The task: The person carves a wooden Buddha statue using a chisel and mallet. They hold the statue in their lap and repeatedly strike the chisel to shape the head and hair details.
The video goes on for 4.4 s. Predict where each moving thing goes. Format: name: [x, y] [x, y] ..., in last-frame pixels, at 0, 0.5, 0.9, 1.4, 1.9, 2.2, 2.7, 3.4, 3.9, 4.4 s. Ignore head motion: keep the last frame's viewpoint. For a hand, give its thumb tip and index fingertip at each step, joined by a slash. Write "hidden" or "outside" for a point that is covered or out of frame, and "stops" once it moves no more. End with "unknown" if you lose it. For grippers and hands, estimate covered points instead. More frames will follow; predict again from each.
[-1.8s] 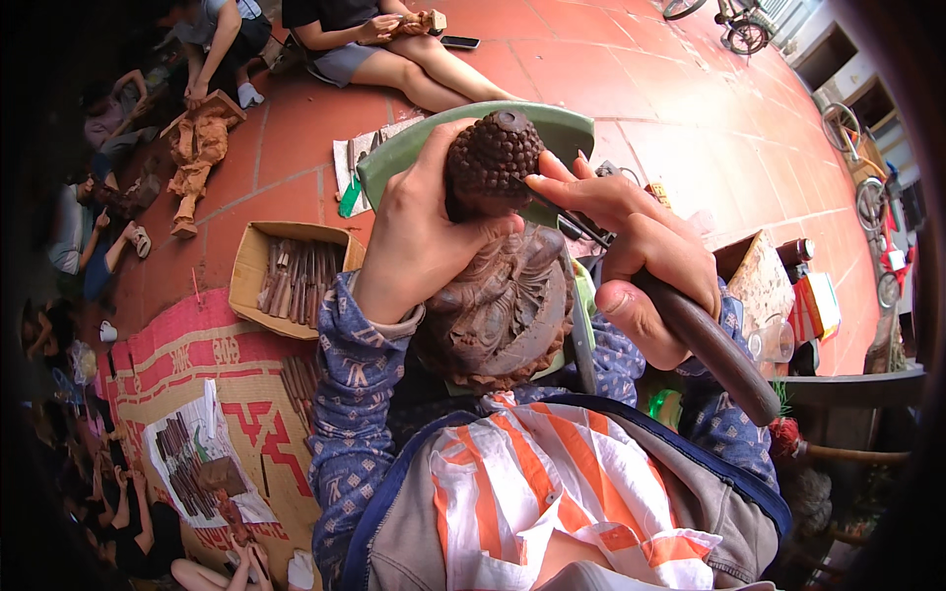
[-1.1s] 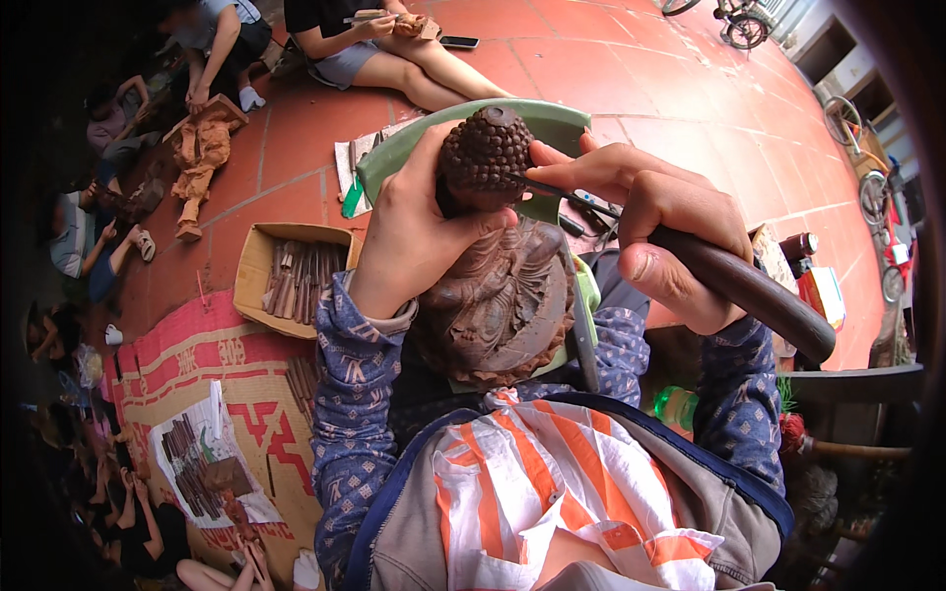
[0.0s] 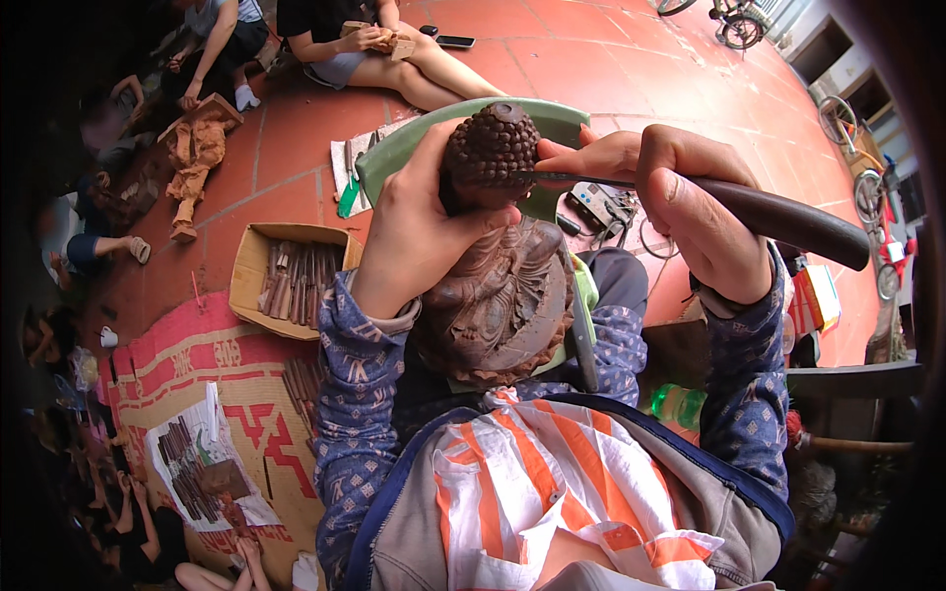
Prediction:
wooden-handled chisel: [709, 195] [713, 118] [684, 125] [667, 282] [612, 327] [594, 332] [606, 331] [654, 256] [633, 285] [620, 296]
left hand: [525, 214]/[486, 127] [525, 214]/[485, 125] [525, 214]/[486, 127] [528, 213]/[518, 128] [524, 202]/[491, 122] [508, 207]/[475, 125] [508, 206]/[471, 125] [512, 207]/[467, 128] [505, 214]/[464, 129] [502, 213]/[466, 127]
right hand: [656, 174]/[645, 215] [596, 118]/[643, 155] [725, 107]/[684, 142] [670, 305]/[609, 266] [559, 340]/[571, 309] [543, 348]/[563, 314] [545, 338]/[588, 305] [656, 276]/[610, 284] [609, 308]/[590, 288] [580, 324]/[607, 283]

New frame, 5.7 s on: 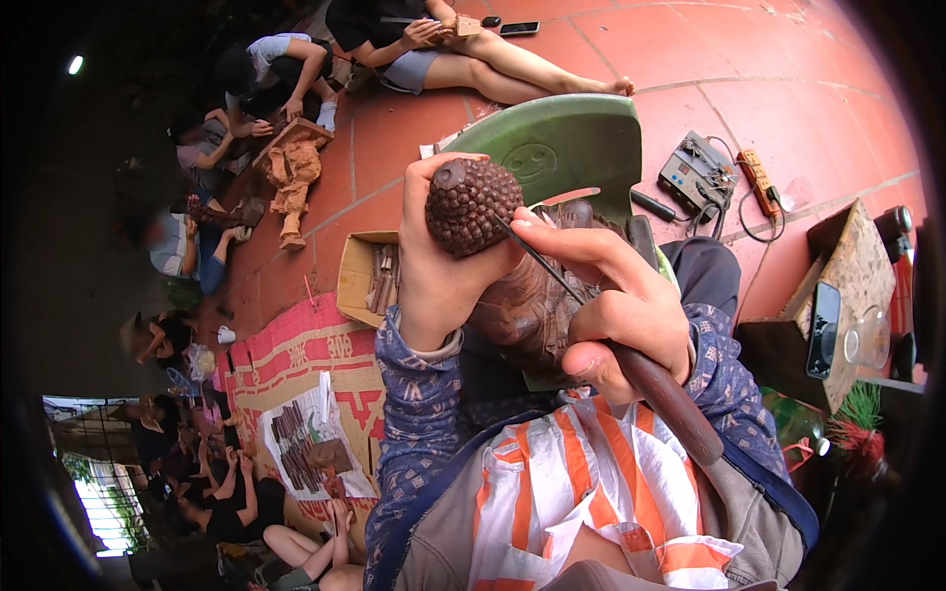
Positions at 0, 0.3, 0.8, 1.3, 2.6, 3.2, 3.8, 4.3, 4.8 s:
dark wooden Buddha statue: [514, 278] [512, 275] [517, 276] [518, 276] [525, 236] stops
wooden-handled chisel: [613, 347] [602, 349] [568, 369] [593, 348] [614, 320] [622, 298] [638, 303] [620, 336] [617, 341]
dark flat wooden mallet: [641, 242] [641, 242] [641, 242] [641, 242] [655, 276] [776, 306] [794, 349] [792, 355] [793, 373]
left hand: [523, 239]/[473, 163] [509, 232]/[472, 159] [525, 231]/[475, 160] [521, 234]/[474, 160] [671, 362]/[703, 345] [674, 331]/[709, 304] [681, 337]/[720, 310] [658, 395]/[681, 359] [671, 404]/[676, 353]
right hand: [574, 388]/[582, 333] [547, 389]/[572, 330] [499, 377]/[553, 337] [554, 372]/[555, 328] [664, 333]/[673, 293] [708, 303]/[727, 291] [738, 269]/[761, 277] [742, 277]/[760, 287] [756, 292]/[780, 304]

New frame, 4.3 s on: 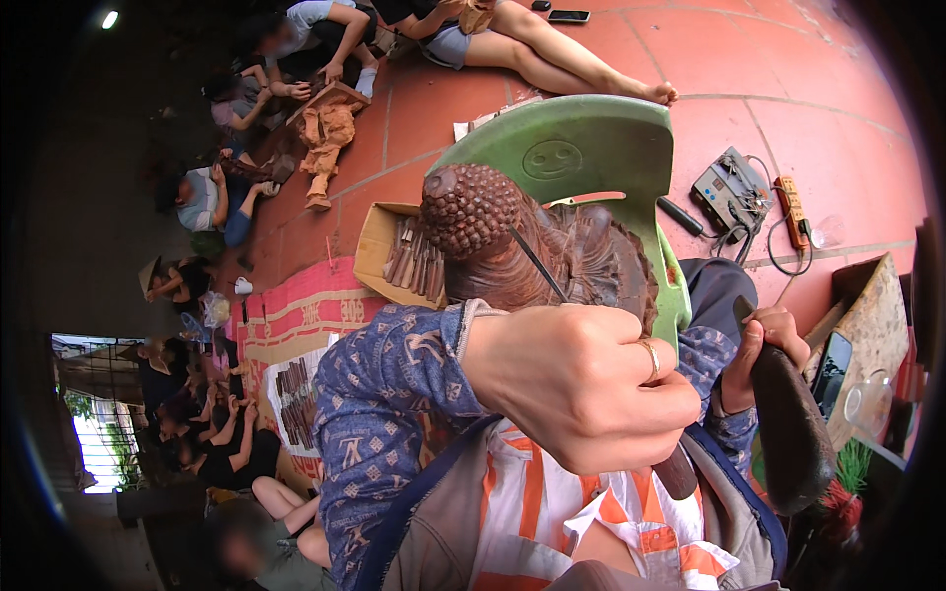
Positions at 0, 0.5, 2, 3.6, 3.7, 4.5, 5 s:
wooden-handled chisel: [603, 362] [595, 370] [613, 352] [642, 291] [642, 291] [648, 236] [650, 237]
dark flat wooden mallet: [785, 411] [781, 432] [768, 437] [794, 382] [794, 381] [796, 285] [821, 257]
left hand: [630, 429]/[660, 400] [637, 445]/[650, 398] [655, 455]/[647, 396] [705, 359]/[716, 303] [707, 360]/[718, 303] [715, 268]/[717, 228] [728, 288]/[741, 232]
right hand: [752, 317]/[768, 332] [762, 339]/[784, 356] [756, 342]/[781, 361] [720, 324]/[736, 303] [720, 319]/[736, 305] [716, 281]/[731, 270] [717, 278]/[738, 245]

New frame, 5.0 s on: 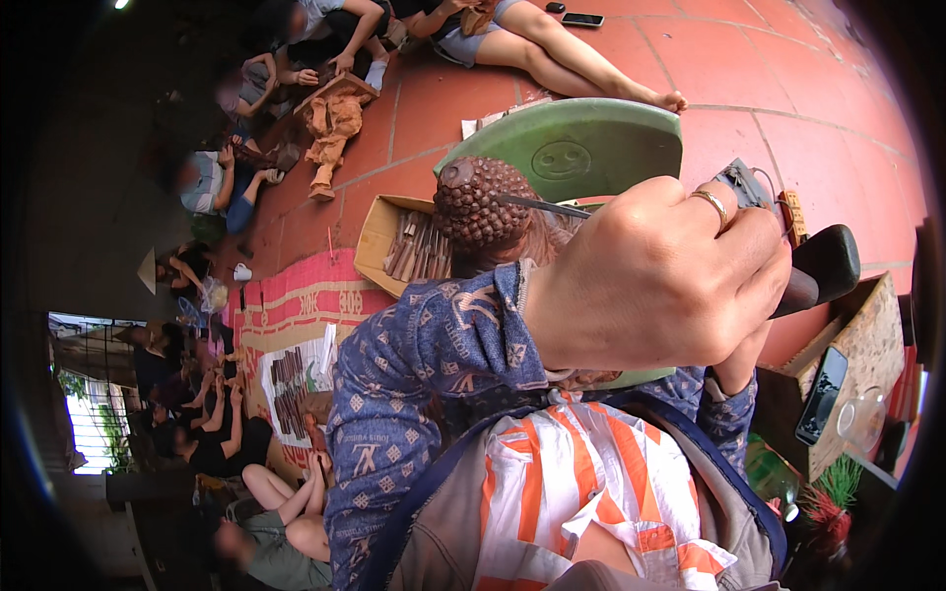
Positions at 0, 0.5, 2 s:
wooden-handled chisel: [658, 239] [672, 253] [678, 268]
dark flat wooden mallet: [820, 269] [811, 319] [822, 353]
left hand: [731, 292]/[745, 239] [732, 304]/[756, 239] [744, 317]/[730, 277]
right hand: [717, 285]/[739, 254] [721, 297]/[760, 262] [742, 312]/[769, 280]

